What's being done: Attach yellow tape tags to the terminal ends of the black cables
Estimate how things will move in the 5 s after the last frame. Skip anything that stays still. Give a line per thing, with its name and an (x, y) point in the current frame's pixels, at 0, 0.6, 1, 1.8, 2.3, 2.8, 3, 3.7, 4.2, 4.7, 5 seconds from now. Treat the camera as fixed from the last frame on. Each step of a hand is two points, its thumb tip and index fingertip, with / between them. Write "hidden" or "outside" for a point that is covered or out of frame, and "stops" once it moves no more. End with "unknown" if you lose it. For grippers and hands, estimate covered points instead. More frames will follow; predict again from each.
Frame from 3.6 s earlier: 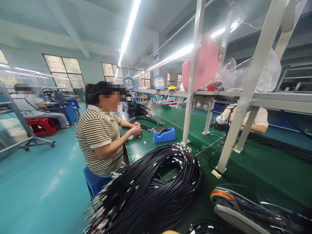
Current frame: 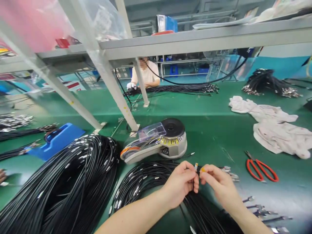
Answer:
black cable with metal terminal: (195, 173) (197, 179) (197, 179) (199, 180) (190, 177) (199, 182) (200, 181) (200, 180) (201, 182) (203, 189) (205, 191)
yellow tape tag: (203, 170) (200, 173) (200, 174) (201, 176) (193, 173) (202, 177) (202, 176) (202, 174) (202, 176) (205, 184) (207, 185)
left hand: (196, 173)/(193, 170) (202, 176)/(197, 175) (201, 179)/(197, 177) (200, 172)/(196, 181) (192, 165)/(193, 173) (205, 180)/(199, 181) (204, 180)/(199, 181) (202, 175)/(202, 182) (203, 177)/(202, 187) (205, 187)/(199, 195) (206, 185)/(203, 193)
right hand: (202, 172)/(202, 175) (200, 175)/(203, 185) (201, 176)/(203, 186) (201, 178)/(202, 186) (201, 174)/(197, 174) (206, 176)/(203, 175) (206, 174)/(203, 178) (203, 171)/(202, 176) (204, 175)/(201, 174) (206, 182)/(202, 184) (212, 166)/(206, 167)

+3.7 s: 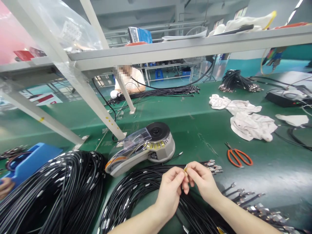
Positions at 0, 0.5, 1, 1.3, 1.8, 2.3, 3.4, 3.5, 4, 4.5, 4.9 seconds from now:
black cable with metal terminal: (184, 177) (185, 178) (187, 185) (188, 187) (194, 188) (209, 203) hidden hidden hidden hidden hidden
yellow tape tag: (186, 171) (186, 172) (188, 180) (190, 181) (197, 184) hidden hidden hidden hidden hidden hidden
black cable with metal terminal: hidden hidden hidden hidden hidden hidden hidden (206, 161) (200, 164) (185, 167) (179, 162)
left hand: (185, 172)/(186, 179) (186, 174)/(186, 183) (189, 182)/(184, 191) (189, 180)/(188, 189) (198, 191)/(193, 194) (204, 208)/(216, 201) (204, 173)/(206, 169) (202, 171)/(204, 165) (196, 172)/(196, 172) (191, 170)/(189, 170) (183, 159)/(184, 164)
right hand: (186, 168)/(186, 173) (187, 171)/(185, 171) (189, 178)/(186, 181) (194, 162)/(190, 164) (207, 161)/(204, 164) (212, 158)/(205, 158) (206, 152)/(202, 152) (206, 153)/(202, 153) (211, 152)/(206, 155) (181, 157)/(185, 167) (170, 140)/(170, 145)

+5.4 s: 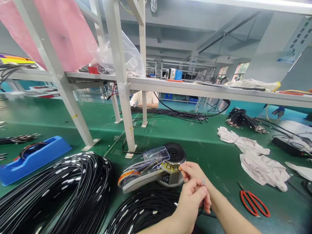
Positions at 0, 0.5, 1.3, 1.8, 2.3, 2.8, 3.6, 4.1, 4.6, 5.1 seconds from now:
black cable with metal terminal: (202, 203) (199, 198) (209, 197) (204, 195) (201, 193) (198, 184) (201, 187) (202, 186) (192, 179) (197, 179)
yellow tape tag: (180, 168) (211, 178) (218, 175) (212, 175) (210, 173) (210, 182) (204, 181) (205, 182) (197, 177) (200, 174)
left hand: (208, 187)/(207, 190) (206, 182)/(203, 186) (211, 190)/(213, 203) (205, 197)/(201, 202) (202, 194)/(198, 200) (202, 180)/(201, 180) (202, 183)/(203, 185) (206, 185)/(201, 191) (192, 169)/(190, 179) (201, 179)/(196, 178)
right hand: (178, 164)/(183, 172) (210, 172)/(213, 185) (214, 186)/(216, 178) (208, 184)/(211, 180) (206, 182)/(210, 179) (211, 180)/(212, 189) (206, 182)/(207, 192) (205, 183)/(207, 193) (205, 177)/(201, 182) (206, 174)/(206, 182)

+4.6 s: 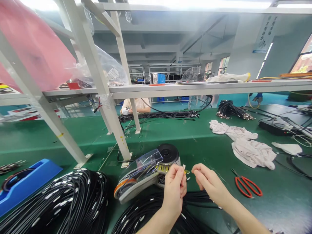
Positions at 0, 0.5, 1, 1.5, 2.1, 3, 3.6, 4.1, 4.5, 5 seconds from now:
black cable with metal terminal: (183, 175) (187, 174) (189, 177) (186, 174) (185, 173) (194, 186) hidden hidden hidden hidden
yellow tape tag: (187, 172) (190, 169) (191, 170) (188, 169) (186, 168) (195, 180) hidden hidden hidden hidden
black cable with metal terminal: hidden hidden hidden hidden hidden hidden hidden (220, 204) (200, 189) hidden
left hand: (182, 166)/(181, 175) (191, 173)/(187, 173) (192, 173)/(191, 178) (187, 169)/(186, 175) (188, 171)/(188, 175) (196, 182)/(196, 191) outside (225, 217)/(228, 205) (207, 189)/(215, 190) (195, 192)/(198, 187)
right hand: (195, 171)/(193, 176) (195, 168)/(196, 176) (194, 168)/(194, 175) (198, 169)/(191, 164) (185, 170)/(189, 173) (195, 180)/(198, 180) (225, 197)/(224, 200) (230, 204)/(226, 208) (204, 186)/(202, 191) (170, 167)/(172, 177)

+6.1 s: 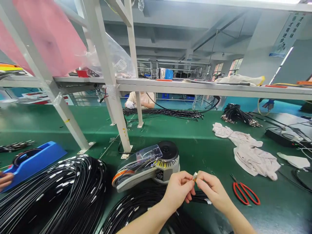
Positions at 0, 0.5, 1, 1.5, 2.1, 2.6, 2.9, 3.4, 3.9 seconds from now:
black cable with metal terminal: (193, 181) (192, 179) (191, 183) (190, 182) (188, 174) (190, 177) (190, 178) (192, 179) (187, 179)
yellow tape tag: (198, 162) (207, 165) (201, 168) (200, 169) (194, 173) (193, 174) (193, 175) (194, 176) (190, 176)
left hand: (196, 182)/(196, 183) (195, 181)/(196, 183) (191, 184)/(187, 190) (191, 184)/(187, 189) (190, 173)/(189, 174) (192, 176)/(192, 178) (192, 177)/(193, 179) (194, 175)/(191, 182) (188, 171)/(186, 180)
right hand: (197, 177)/(202, 189) (201, 174)/(201, 169) (195, 176)/(197, 173) (194, 176)/(197, 174) (196, 173)/(197, 184) (194, 175)/(196, 185) (194, 175)/(197, 185) (194, 178)/(196, 188) (192, 175)/(189, 178)

